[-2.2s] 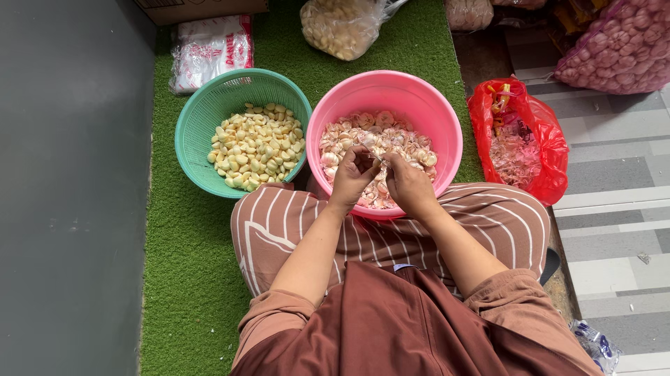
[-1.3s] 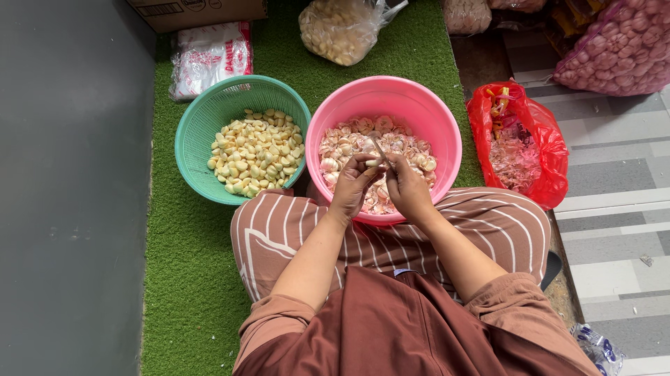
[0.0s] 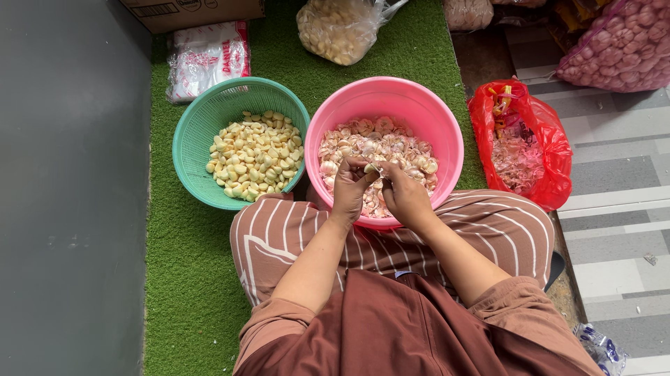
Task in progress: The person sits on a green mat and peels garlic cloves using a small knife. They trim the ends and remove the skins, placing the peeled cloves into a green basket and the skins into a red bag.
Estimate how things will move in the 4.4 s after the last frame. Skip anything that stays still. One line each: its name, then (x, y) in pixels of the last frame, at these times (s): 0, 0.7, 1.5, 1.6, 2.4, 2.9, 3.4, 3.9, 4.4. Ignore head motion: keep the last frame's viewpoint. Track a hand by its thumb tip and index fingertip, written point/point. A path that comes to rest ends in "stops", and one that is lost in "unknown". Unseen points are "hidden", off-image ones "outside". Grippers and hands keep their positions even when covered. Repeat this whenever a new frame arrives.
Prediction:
small knife: (383, 174) (387, 165) (380, 170) (385, 166) (378, 169) (397, 168) (382, 174) (398, 160) (404, 163)
garlic clove: (371, 168) (374, 170) (374, 171) (374, 169) (372, 171) (374, 171) (376, 175) (378, 173) (390, 172)
left hand: (375, 173)/(364, 165) (376, 175)/(372, 164) (378, 175)/(371, 167) (376, 175)/(372, 165) (377, 175)/(369, 167) (379, 177)/(370, 167) (380, 179)/(373, 170) (380, 181)/(375, 170) (387, 180)/(386, 169)
right hand: (388, 186)/(382, 164) (390, 175)/(390, 161) (390, 184)/(385, 165) (390, 178)/(390, 161) (389, 187)/(383, 166) (397, 181)/(397, 158) (391, 184)/(386, 171) (392, 174)/(393, 159) (391, 179)/(390, 170)

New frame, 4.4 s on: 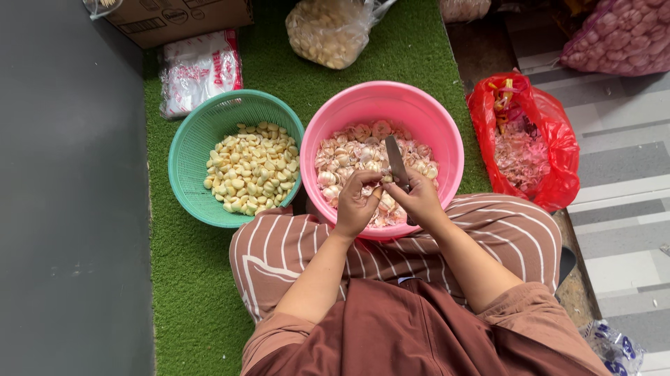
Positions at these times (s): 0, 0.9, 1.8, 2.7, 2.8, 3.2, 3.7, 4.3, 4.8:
small knife: (398, 169) (399, 169) (383, 182) (403, 159) (403, 156) (408, 172) (386, 157) stops
left hand: (382, 189)/(379, 178) (377, 188)/(373, 178) (372, 183)/(370, 175) (282, 166)/(284, 162) (283, 169)/(267, 169) (407, 215)/(395, 192) (389, 200)/(395, 189) stops
right hand: (385, 187)/(384, 177) (389, 186)/(391, 177) (386, 193)/(382, 173) (404, 175)/(405, 158) (403, 176)/(410, 152) (396, 175)/(420, 146) (412, 157)/(406, 159) (405, 164)/(393, 148) (417, 154)/(414, 138)

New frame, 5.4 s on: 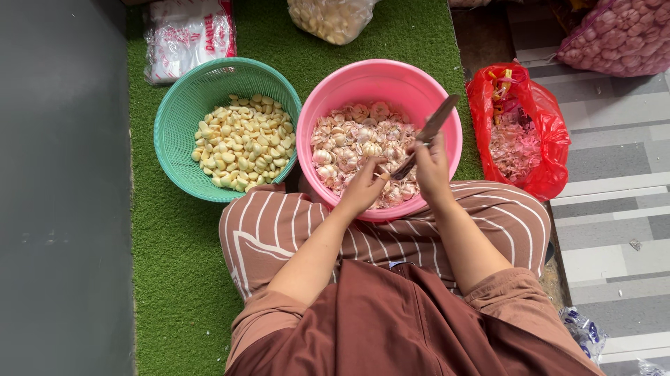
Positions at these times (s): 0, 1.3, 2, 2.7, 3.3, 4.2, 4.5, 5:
small knife: (427, 134) (378, 152) (384, 164) (386, 158) (378, 163) (374, 163) (390, 157) (400, 154)
garlic bulb piece: hidden (366, 154) (371, 164) (365, 160) (364, 162) (367, 165) (368, 169) (364, 170)
left hand: (386, 181)/(384, 163) (361, 155)/(367, 141) (366, 157)/(368, 153) (355, 157)/(367, 160) (354, 156)/(366, 161) (367, 162)/(373, 165) (362, 160)/(373, 152) (356, 156)/(363, 154)
right hand: (416, 143)/(423, 119) (384, 174)/(381, 143) (378, 178)/(373, 159) (382, 171)/(385, 140) (381, 179)/(378, 146) (372, 180)/(370, 154) (384, 171)/(381, 149) (392, 160)/(389, 159)

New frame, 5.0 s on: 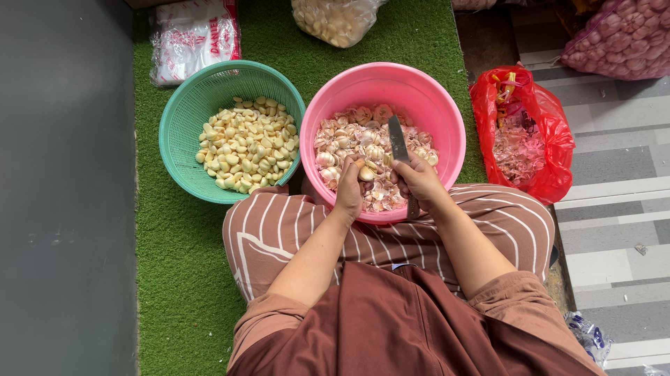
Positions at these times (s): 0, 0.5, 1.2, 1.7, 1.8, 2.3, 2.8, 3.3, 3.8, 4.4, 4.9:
small knife: (402, 157) (397, 156) (408, 149) (412, 142) (412, 142) (401, 148) (399, 155) (413, 146) (402, 152) (398, 156) (396, 163)
garlic bulb piece: (366, 172) (365, 167) (368, 167) (356, 162) (356, 162) (372, 164) (377, 165) (365, 164) (378, 165) (379, 167) (368, 164)
left hand: (359, 159)/(365, 156) (366, 162)/(365, 162) (358, 163)/(368, 160) (357, 159)/(360, 153) (357, 161)/(357, 154) (373, 165)/(369, 155) (376, 167)/(375, 157) (367, 161)/(366, 155) (377, 165)/(382, 163) (369, 161)/(382, 162) (375, 164)/(371, 163)
right hand: (395, 163)/(392, 162) (384, 167)/(385, 155) (397, 156)/(395, 159) (399, 158)/(405, 153) (399, 157)/(407, 151) (388, 168)/(393, 151) (388, 171)/(388, 164) (399, 158)/(399, 153) (387, 166)/(388, 155) (387, 171)/(388, 167) (394, 180)/(402, 174)

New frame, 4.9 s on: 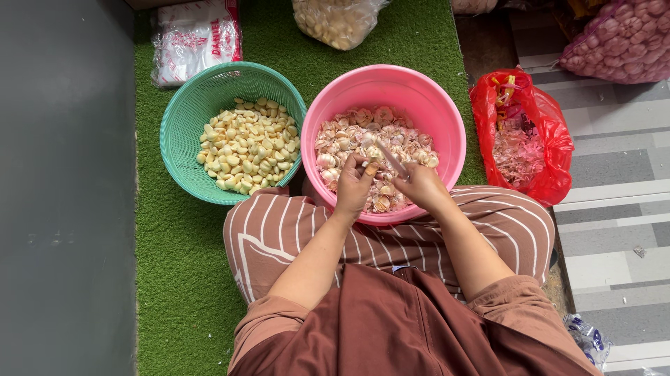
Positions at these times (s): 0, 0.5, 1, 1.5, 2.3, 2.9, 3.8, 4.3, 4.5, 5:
garlic bulb piece: (368, 165) (375, 164) (379, 164) (386, 169) (387, 171) (376, 163) (378, 165) (373, 159) stops
left hand: (375, 165)/(372, 164) (379, 167)/(374, 168) (380, 169)/(374, 167) (382, 175)/(379, 168) (391, 178)/(393, 165) (375, 167)/(373, 155) (379, 168)/(378, 159) (369, 166)/(366, 148) (372, 171)/(369, 151) (370, 164)/(368, 150)
right hand: (394, 181)/(402, 176) (394, 176)/(388, 155) (391, 177)/(390, 161) (389, 172)/(383, 161) (403, 164)/(406, 153) (391, 171)/(392, 151) (395, 173)/(395, 155) (389, 176)/(389, 158) (392, 173)/(393, 155) (397, 172)/(397, 166)

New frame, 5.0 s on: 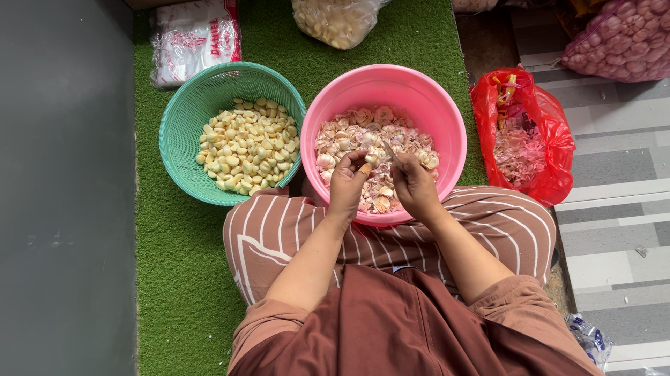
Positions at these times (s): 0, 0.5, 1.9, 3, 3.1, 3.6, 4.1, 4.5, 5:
small knife: (395, 159) (407, 155) (404, 153) (412, 145) (411, 144) (410, 146) (412, 150) (389, 151) (382, 162)
garlic bulb piece: (371, 160) (370, 163) (340, 155) hidden hidden hidden hidden hidden hidden
garlic clove: hidden hidden hidden hidden hidden hidden (389, 178) (375, 155) (373, 164)
left hand: (370, 165)/(367, 151) (369, 165)/(361, 154) (339, 154)/(332, 147) (384, 197)/(385, 190) (384, 200)/(386, 193) (388, 207)/(395, 204) (390, 185)/(397, 173) (378, 158)/(375, 152) (378, 169)/(372, 165)
right hand: (396, 172)/(396, 167) (397, 160)/(400, 154) (402, 164)/(400, 157) (408, 158)/(412, 143) (409, 160)/(411, 146) (408, 162)/(411, 146) (409, 161)/(411, 140) (394, 173)/(389, 155) (391, 184)/(387, 161)

